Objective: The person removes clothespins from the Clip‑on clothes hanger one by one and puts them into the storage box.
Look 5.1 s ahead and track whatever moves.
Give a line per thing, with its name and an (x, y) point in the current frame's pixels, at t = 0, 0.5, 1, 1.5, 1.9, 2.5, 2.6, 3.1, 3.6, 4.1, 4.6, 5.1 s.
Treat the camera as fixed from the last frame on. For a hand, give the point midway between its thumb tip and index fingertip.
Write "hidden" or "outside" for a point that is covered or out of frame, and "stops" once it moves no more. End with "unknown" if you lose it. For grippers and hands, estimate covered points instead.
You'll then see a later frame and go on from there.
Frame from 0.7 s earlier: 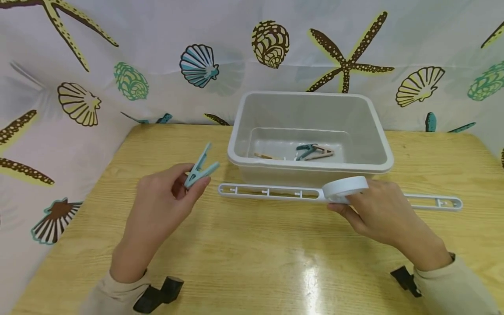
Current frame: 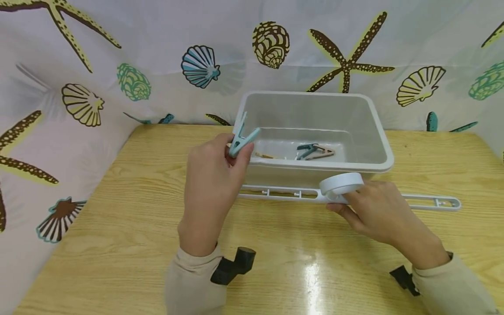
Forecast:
light teal clothespin: (241, 139) (256, 139) (262, 133) (270, 127) (274, 129) hidden hidden hidden hidden hidden hidden hidden
white plastic clip-on clothes hanger: (335, 196) (334, 196) (333, 196) (332, 196) (332, 197) (331, 198) (331, 198) (331, 202) (324, 209) (315, 219) (303, 226) (302, 232)
left hand: (234, 150) (247, 148) (251, 142) (258, 138) (261, 139) (267, 133) (266, 139) (246, 199) (240, 201) (232, 209) (223, 216) (226, 224)
right hand: (313, 197) (314, 194) (315, 196) (315, 195) (316, 197) (316, 198) (314, 198) (312, 200) (306, 207) (305, 217) (315, 224) (318, 230)

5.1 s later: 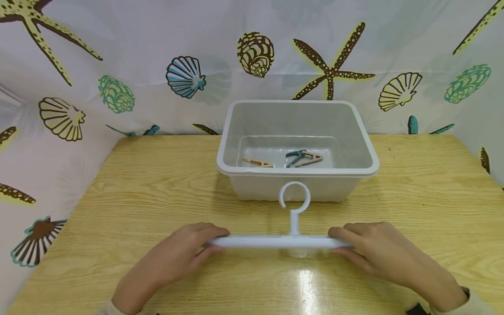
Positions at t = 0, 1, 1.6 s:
white plastic clip-on clothes hanger: (295, 239) (294, 250) hidden
right hand: (309, 235) (313, 247) unknown

